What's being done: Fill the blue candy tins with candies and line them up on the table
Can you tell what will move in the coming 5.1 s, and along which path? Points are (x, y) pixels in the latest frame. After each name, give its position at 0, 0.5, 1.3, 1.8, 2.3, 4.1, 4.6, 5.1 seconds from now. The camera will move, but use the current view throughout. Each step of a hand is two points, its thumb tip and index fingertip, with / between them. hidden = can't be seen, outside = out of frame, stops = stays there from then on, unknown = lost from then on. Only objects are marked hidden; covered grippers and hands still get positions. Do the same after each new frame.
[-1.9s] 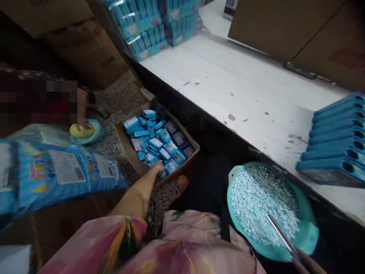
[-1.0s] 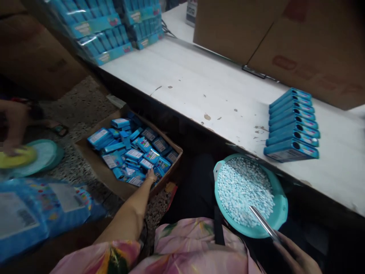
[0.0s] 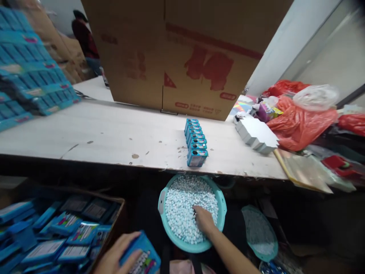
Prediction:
metal scoop: (194, 211) (201, 209) (210, 205) (209, 198) (219, 201) hidden (207, 202) (205, 201)
blue candy tin: (141, 256) (168, 224) (185, 197) (188, 198) (184, 203) (175, 200) (179, 203) (181, 203)
left hand: (132, 255)/(135, 236) (175, 235)/(169, 217) (178, 196)/(177, 194) (184, 205)/(178, 190) (183, 213)/(181, 203) (176, 209)/(172, 200) (179, 211)/(175, 200) (178, 212)/(176, 200)
right hand: (201, 215)/(191, 210) (206, 212)/(202, 204) (221, 212)/(214, 204) (217, 201)/(212, 200) (234, 203)/(231, 204) unknown

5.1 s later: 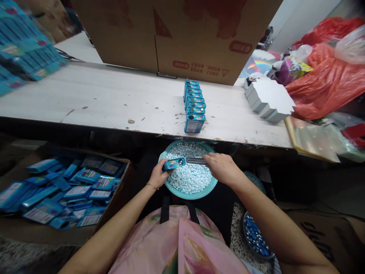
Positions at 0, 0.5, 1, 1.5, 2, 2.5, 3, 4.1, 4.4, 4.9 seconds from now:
metal scoop: (196, 161) (189, 170) (193, 163) (192, 164) (204, 167) (211, 163) (210, 146) (183, 81) (175, 77) (189, 77)
blue candy tin: (175, 163) (164, 161) (173, 164) (175, 165) (172, 164) (184, 134) (175, 123) (194, 124) (193, 122) (202, 117)
left hand: (172, 169)/(170, 160) (166, 167)/(162, 162) (173, 170)/(171, 161) (172, 171)/(172, 162) (171, 169)/(168, 160) (184, 142)/(180, 134) (181, 131)/(169, 124) (199, 130)/(184, 106) (198, 127)/(183, 106) (210, 117)/(197, 102)
right hand: (210, 165)/(207, 163) (190, 173)/(187, 169) (205, 167)/(201, 163) (205, 166)/(201, 167) (215, 172)/(210, 165) (220, 172)/(217, 165) (213, 155)/(212, 149) (195, 92)/(191, 88) (182, 83)/(180, 82) (197, 83)/(192, 81)

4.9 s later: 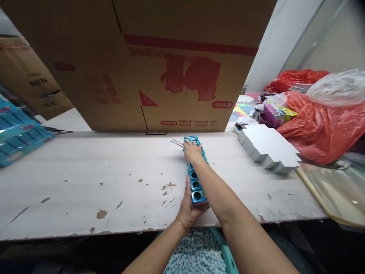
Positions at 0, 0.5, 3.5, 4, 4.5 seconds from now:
metal scoop: (179, 143) (209, 131) hidden hidden outside
blue candy tin: (200, 197) (227, 178) hidden (236, 173) (236, 173)
row of blue candy tins: (195, 164) (222, 150) (226, 157) stops
right hand: (188, 149)/(183, 146) (215, 136)/(212, 134) unknown

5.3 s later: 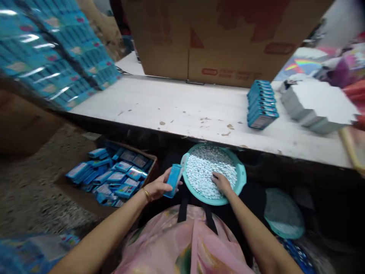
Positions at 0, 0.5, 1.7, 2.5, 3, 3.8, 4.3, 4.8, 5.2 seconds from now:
metal scoop: (213, 175) (225, 166) (214, 174) (217, 165) (215, 176) (215, 164) (221, 164) (216, 174) (217, 166)
blue candy tin: (173, 180) (198, 161) (192, 163) (196, 165) (190, 163) (194, 165) (195, 164) (186, 162) (194, 164)
left hand: (173, 190)/(179, 170) (202, 174)/(196, 152) (193, 167)/(191, 158) (200, 170)/(199, 161) (193, 168)/(190, 160) (197, 169)/(195, 160) (196, 167)/(193, 159) (191, 167)/(186, 159) (197, 170)/(194, 161)
right hand: (213, 178)/(211, 173) (233, 173)/(229, 166) (215, 176)/(213, 172) (230, 168)/(227, 168) (220, 178)/(218, 175) (228, 169)/(224, 166) (234, 169)/(231, 166) (218, 177)/(214, 172) (228, 173)/(223, 166)

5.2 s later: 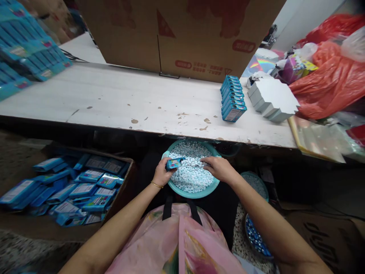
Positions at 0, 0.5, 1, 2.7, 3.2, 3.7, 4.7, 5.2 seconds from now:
metal scoop: (195, 162) (196, 164) (206, 165) hidden hidden (195, 172) (193, 168) (198, 161)
blue candy tin: (174, 163) (176, 164) (178, 164) (234, 122) stops
blue candy tin: hidden hidden hidden (102, 185) (107, 182) (98, 187) (160, 172) (181, 160)
left hand: (176, 169)/(173, 160) (175, 170)/(173, 161) (170, 168)/(174, 160) (106, 194)/(99, 192) (109, 182)/(101, 179) (92, 190)/(82, 186) (161, 180)/(160, 167) (185, 168)/(183, 158)
right hand: (205, 167)/(201, 162) (206, 166)/(203, 164) (216, 169)/(212, 163) unknown

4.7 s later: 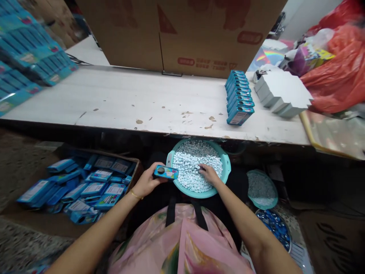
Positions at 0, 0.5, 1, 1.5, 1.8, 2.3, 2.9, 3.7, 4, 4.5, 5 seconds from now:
metal scoop: (199, 167) (204, 160) (204, 160) (200, 168) (207, 164) (197, 162) (196, 168) (197, 162) (207, 163) (202, 169) (200, 165)
blue candy tin: (166, 173) (186, 160) (188, 162) (172, 158) (173, 158) (185, 163) (176, 159) (185, 162) (187, 162) (172, 159) (184, 165)
left hand: (167, 180)/(165, 167) (191, 167)/(189, 157) (190, 169)/(188, 159) (176, 164)/(169, 157) (177, 163)/(170, 156) (187, 168)/(186, 159) (178, 165)/(173, 156) (187, 168)/(186, 159) (185, 167)/(183, 158) (174, 164)/(169, 156) (185, 170)/(185, 161)
right hand: (201, 171)/(198, 166) (216, 166)/(209, 159) (217, 162)/(214, 161) (200, 171)/(197, 167) (211, 170)/(207, 164) (209, 164)/(207, 163) (199, 172)/(195, 168) (208, 166)/(206, 164) (220, 167)/(217, 164) (205, 174)/(202, 169) (211, 170)/(207, 164)

